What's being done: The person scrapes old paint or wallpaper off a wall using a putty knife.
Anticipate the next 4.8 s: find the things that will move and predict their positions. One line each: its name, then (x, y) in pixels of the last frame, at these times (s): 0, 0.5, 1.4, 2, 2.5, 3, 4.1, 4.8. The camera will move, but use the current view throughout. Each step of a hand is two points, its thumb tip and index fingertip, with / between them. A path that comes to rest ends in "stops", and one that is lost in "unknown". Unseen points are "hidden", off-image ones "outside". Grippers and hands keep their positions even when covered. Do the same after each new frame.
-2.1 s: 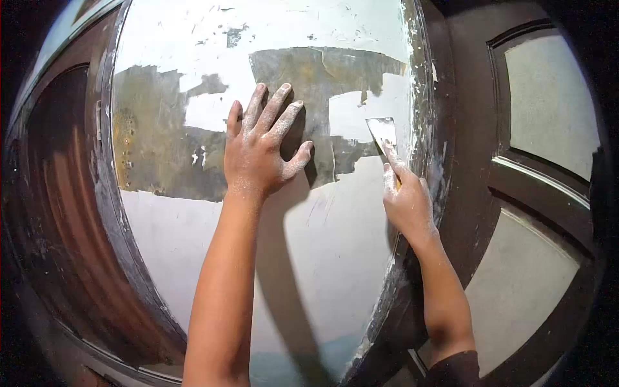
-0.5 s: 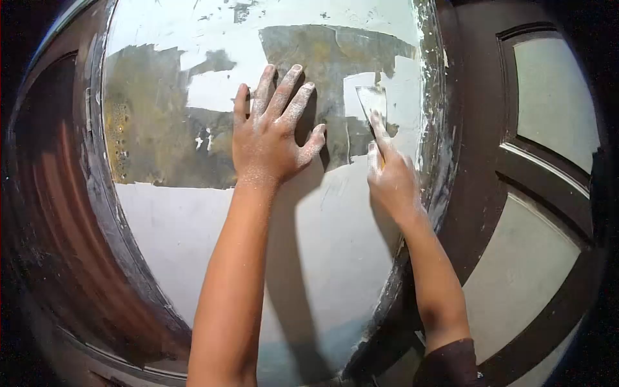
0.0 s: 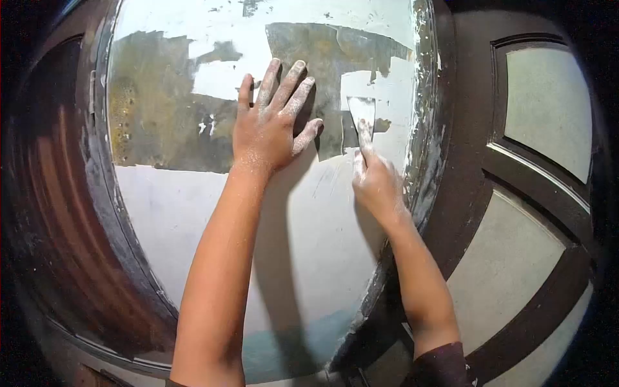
metal putty knife: (364, 124) (364, 104) (364, 106) (360, 128) (363, 110) (365, 111) (352, 97) (316, 115)
left hand: (315, 120)/(307, 80) (316, 121)/(308, 80) (315, 120)/(310, 82) (312, 121)/(310, 81) (313, 119)/(311, 80) (313, 122)/(309, 81) (314, 109)/(311, 90) (320, 139)/(319, 106)
right hand: (358, 159)/(362, 125) (361, 135)/(363, 108) (361, 141)/(362, 125) (356, 161)/(360, 127) (358, 145)/(363, 111) (360, 148)/(365, 112) (345, 126)/(352, 98) (381, 107)/(378, 87)

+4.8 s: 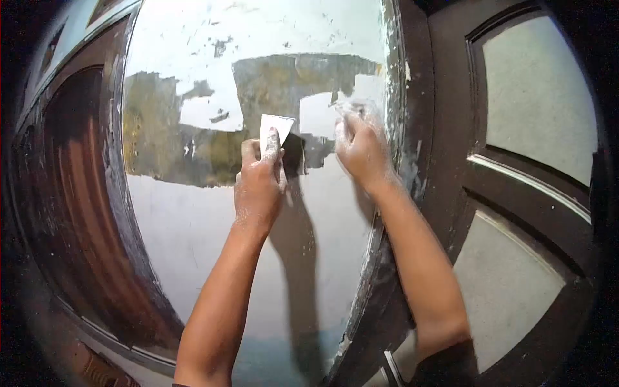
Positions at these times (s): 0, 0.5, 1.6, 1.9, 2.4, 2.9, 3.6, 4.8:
metal putty knife: (274, 139) (284, 156) (283, 149) (283, 141) (283, 130) (282, 147) (284, 141) (281, 140)
left hand: (278, 160)/(277, 131) (278, 190)/(296, 150) (280, 186)/(292, 143) (281, 170)/(292, 137) (282, 161)/(291, 133) (281, 179)/(294, 141) (287, 168)/(293, 137) (277, 167)/(290, 132)
right hand: (339, 127)/(339, 107) (336, 107)/(342, 76) (338, 107)/(343, 77) unknown

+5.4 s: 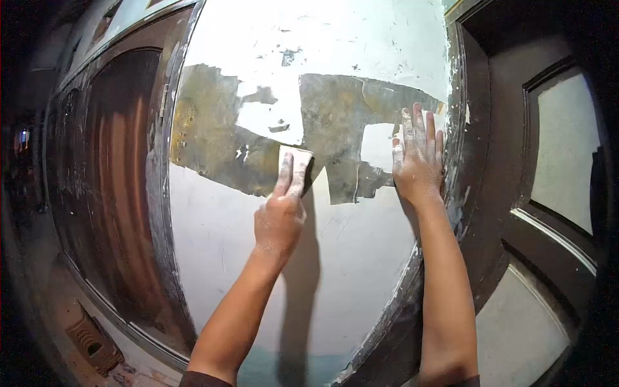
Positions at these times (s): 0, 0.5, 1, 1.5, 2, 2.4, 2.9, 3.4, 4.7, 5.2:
metal putty knife: (291, 172) (247, 164) (224, 148) (223, 143) (222, 132) (225, 140) (226, 123) (225, 116) (223, 144) (227, 143)
left hand: (287, 202)/(300, 163) (247, 187)/(255, 153) (221, 170)/(233, 140) (223, 170)/(232, 134) (221, 154)/(233, 122) (223, 163)/(233, 134) (222, 147)/(233, 120) (223, 138)/(232, 121) (224, 163)/(233, 132) (227, 167)/(235, 133)
right hand: (397, 140)/(405, 111) (397, 141)/(404, 111) (306, 125)/(311, 93) (309, 124)/(312, 94) stops

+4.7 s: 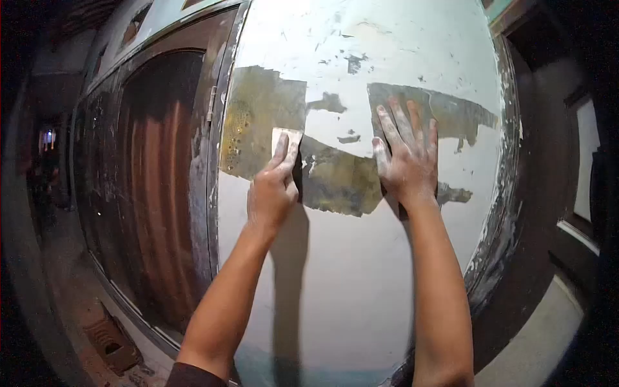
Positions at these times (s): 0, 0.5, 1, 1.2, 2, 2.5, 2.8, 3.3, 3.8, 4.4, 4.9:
metal putty knife: (284, 153) (289, 152) (289, 143) (289, 138) (292, 117) (294, 104) (293, 104) (293, 166) (293, 157) (292, 152) (291, 149)
left hand: (285, 174)/(296, 141) (289, 178)/(297, 142) (290, 168)/(298, 148) (290, 165)/(297, 130) (288, 146)/(296, 124) (293, 128)/(296, 116) (290, 121)/(298, 110) (293, 197)/(305, 157) (295, 188)/(302, 150) (294, 183)/(303, 148) (291, 179)/(300, 141)

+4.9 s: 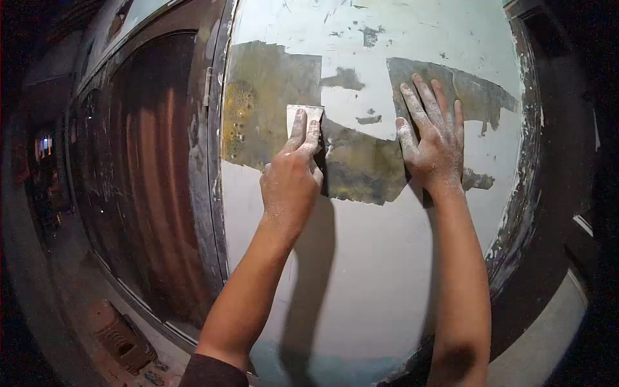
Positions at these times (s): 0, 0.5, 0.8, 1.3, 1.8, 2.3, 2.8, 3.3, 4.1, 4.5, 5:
metal putty knife: (303, 132) (302, 124) (302, 119) (304, 106) (304, 98) (304, 86) (303, 84) (306, 100) (305, 81) (302, 119) (305, 136)
left hand: (304, 165)/(312, 122) (307, 150)/(318, 122) (305, 148)/(314, 110) (305, 127)/(315, 97) (302, 129)/(310, 106) (310, 112)/(314, 93) (303, 105)/(314, 77) (307, 124)/(318, 90) (308, 104)/(316, 78) (305, 145)/(314, 106) (307, 167)/(316, 131)

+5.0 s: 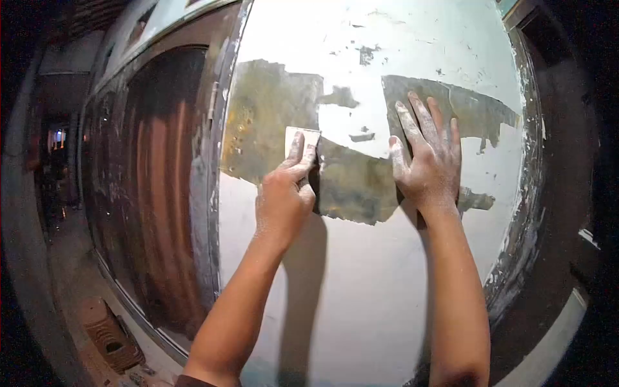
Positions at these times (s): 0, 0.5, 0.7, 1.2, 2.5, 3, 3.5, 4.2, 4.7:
metal putty knife: (299, 153) (299, 144) (299, 138) (300, 125) (302, 148) (301, 138) (303, 126) (305, 114) (306, 108)
left hand: (299, 183)/(311, 148) (300, 175)/(313, 135) (299, 166)/(312, 132) (301, 152)/(312, 123) (305, 174)/(315, 140) (303, 167)/(314, 132) (303, 154)/(314, 118) (313, 142)/(315, 128) (313, 137)/(313, 125)

